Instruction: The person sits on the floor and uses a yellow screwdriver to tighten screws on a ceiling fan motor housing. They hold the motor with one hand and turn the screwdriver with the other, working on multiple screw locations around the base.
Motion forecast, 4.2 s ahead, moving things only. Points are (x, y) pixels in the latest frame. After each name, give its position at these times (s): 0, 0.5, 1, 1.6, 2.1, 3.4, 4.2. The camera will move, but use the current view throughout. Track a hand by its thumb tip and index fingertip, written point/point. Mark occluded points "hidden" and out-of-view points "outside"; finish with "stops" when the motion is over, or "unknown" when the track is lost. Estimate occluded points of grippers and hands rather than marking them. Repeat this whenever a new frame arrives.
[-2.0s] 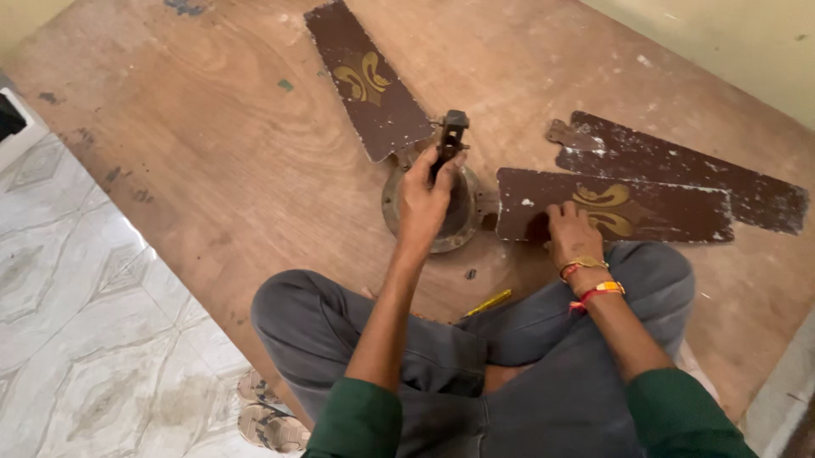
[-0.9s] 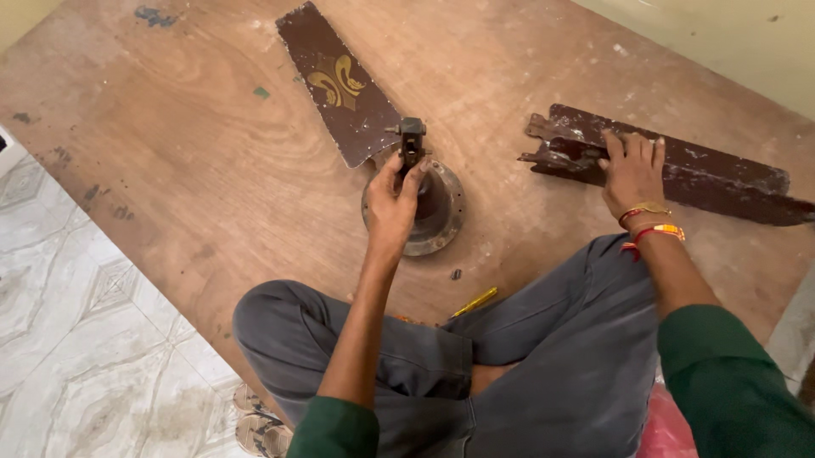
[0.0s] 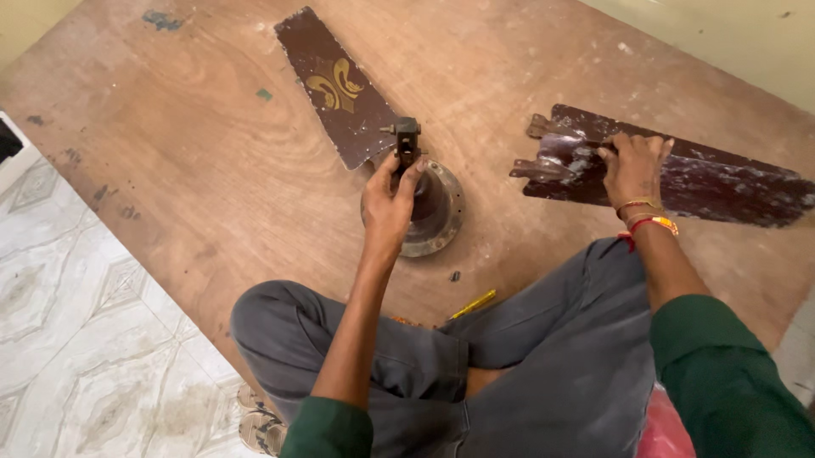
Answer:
ceiling fan motor with downrod and one blade: (422, 200) (420, 197) (418, 196) (409, 198) (405, 198) (391, 198) (394, 197)
loose brown fan blade with gold motif: (665, 187) (655, 177) (646, 169) stops
right hand: (605, 151)/(608, 147) (600, 156)/(602, 151) (464, 275)/(456, 263) (471, 261)/(470, 251) (476, 207)/(476, 197) (473, 208)/(454, 204) (451, 193)/(464, 206)

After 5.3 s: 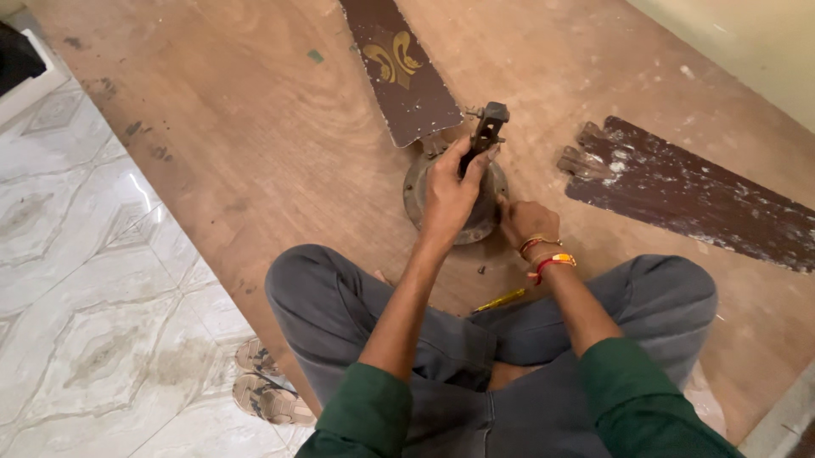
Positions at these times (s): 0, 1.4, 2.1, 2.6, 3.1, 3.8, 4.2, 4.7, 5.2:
small dark screw: (481, 270) (518, 214) (510, 187) (509, 186) (511, 183) hidden hidden hidden hidden
right hand: (502, 197)/(515, 217) (517, 217)/(521, 214) (512, 188)/(513, 182) (511, 185)/(511, 177) (514, 182)/(514, 180) (504, 189)/(506, 188) (494, 175)/(509, 190) (517, 213)/(518, 207) (505, 297)/(505, 285)

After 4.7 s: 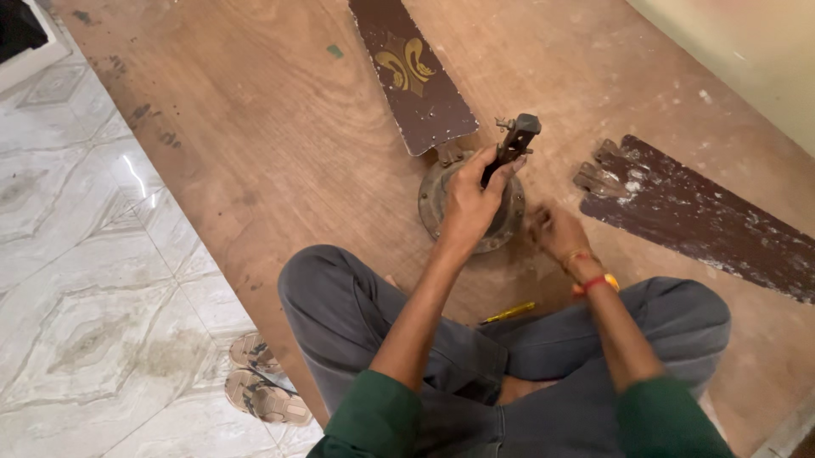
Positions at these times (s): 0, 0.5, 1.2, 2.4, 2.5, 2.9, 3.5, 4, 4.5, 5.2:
ceiling fan motor with downrod and one blade: (480, 196) (494, 202) (507, 203) (504, 202) (504, 202) (503, 203) (499, 202) stops
yellow screwdriver: (508, 313) (508, 312) (576, 205) (564, 190) (556, 195) (550, 196) (549, 193) (549, 192) (545, 192) (542, 195)
left hand: (513, 163)/(512, 149) (520, 167)/(517, 162) (528, 167)/(525, 163) (529, 168)/(525, 162) (528, 170)/(524, 162) (526, 168)/(523, 163) (524, 167)/(519, 159) (522, 167)/(519, 162) (522, 168)/(521, 158) (521, 167)/(521, 154)
right hand: (530, 225)/(531, 220) (513, 308)/(513, 296) (567, 208)/(574, 192) (546, 193)/(564, 163) (542, 195)/(551, 168) (540, 192)/(543, 165) (540, 179)/(550, 158) (556, 193)/(547, 166) (550, 188)/(541, 164) (541, 184)/(546, 162)

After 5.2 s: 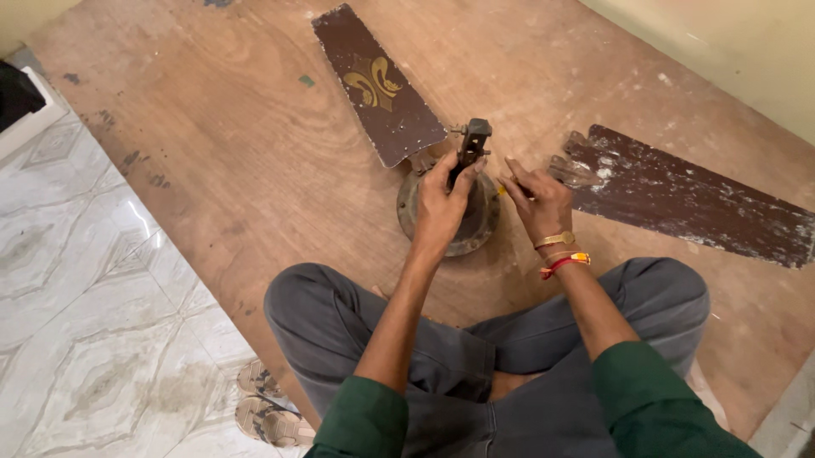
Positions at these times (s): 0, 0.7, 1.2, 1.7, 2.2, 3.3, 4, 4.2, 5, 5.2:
yellow screwdriver: (502, 188) (506, 185) (504, 183) (499, 189) (504, 187) (498, 189) (496, 189) (498, 188) (515, 203) (510, 205)
left hand: (476, 164)/(476, 153) (476, 164)/(476, 159) (476, 164)/(476, 161) (473, 164)/(474, 157) (471, 165)/(471, 156) (475, 165)/(475, 153) (476, 158)/(473, 150) (475, 154)/(472, 144) (455, 158)/(456, 152) (455, 155)/(454, 150)
right hand: (506, 179)/(508, 158) (513, 180)/(510, 150) (505, 175)/(505, 152) (497, 183)/(503, 163) (506, 181)/(506, 158) (502, 182)/(494, 164) (503, 185)/(499, 169) (504, 184)/(501, 169) (532, 202)/(529, 185) (522, 204)/(522, 192)

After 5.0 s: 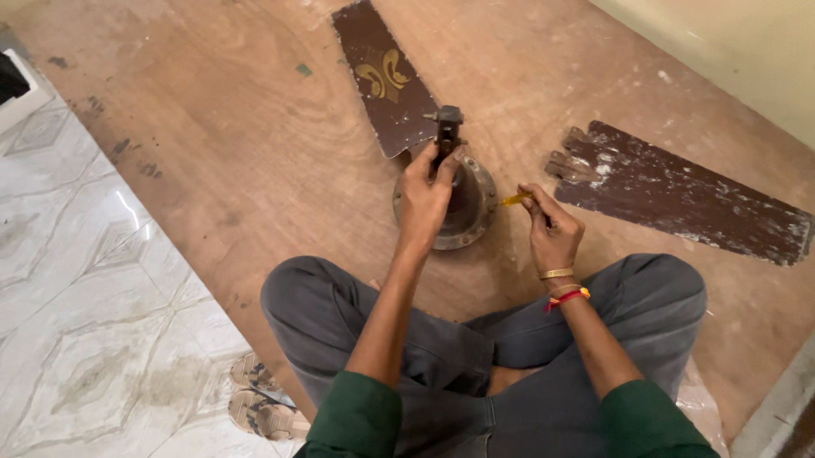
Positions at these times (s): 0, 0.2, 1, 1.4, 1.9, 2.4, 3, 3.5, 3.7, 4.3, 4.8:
yellow screwdriver: (513, 200) (508, 202) (501, 202) stops
left hand: (455, 153)/(456, 148) (456, 150)/(454, 145) (454, 152)/(454, 147) (455, 153)/(455, 148) (457, 153)/(454, 145) (463, 160)/(458, 144) (474, 159)/(471, 149) stops
right hand: (530, 199)/(527, 182) (520, 201)/(520, 189) (510, 200)/(508, 186) (511, 198)/(509, 184) (501, 194)/(505, 174) (500, 193)/(499, 176) (503, 201)/(496, 180) (508, 193)/(506, 171) (503, 199)/(509, 176) (502, 200)/(502, 176) (501, 198)/(501, 167)

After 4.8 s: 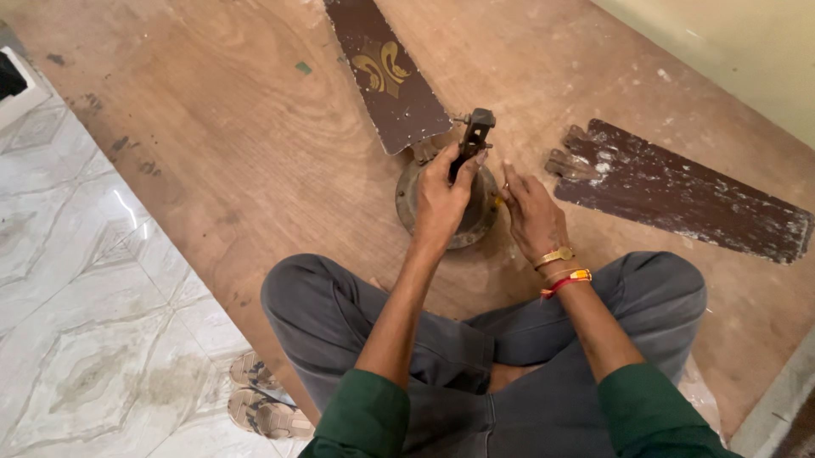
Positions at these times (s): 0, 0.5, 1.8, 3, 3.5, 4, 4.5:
yellow screwdriver: (499, 198) (503, 196) (505, 197) (499, 195) (515, 208) (504, 282) (463, 319)
left hand: (476, 158)/(477, 146) (477, 156)/(476, 147) (476, 153)/(472, 143) (476, 155)/(474, 146) (469, 155)/(468, 142) (477, 166)/(478, 158) (467, 164)/(466, 160)
right hand: (503, 194)/(503, 162) (508, 189)/(509, 172) (515, 198)/(507, 170) (492, 195)/(502, 194) (529, 200)/(529, 195) (484, 234)/(485, 251) (438, 274)/(435, 277)

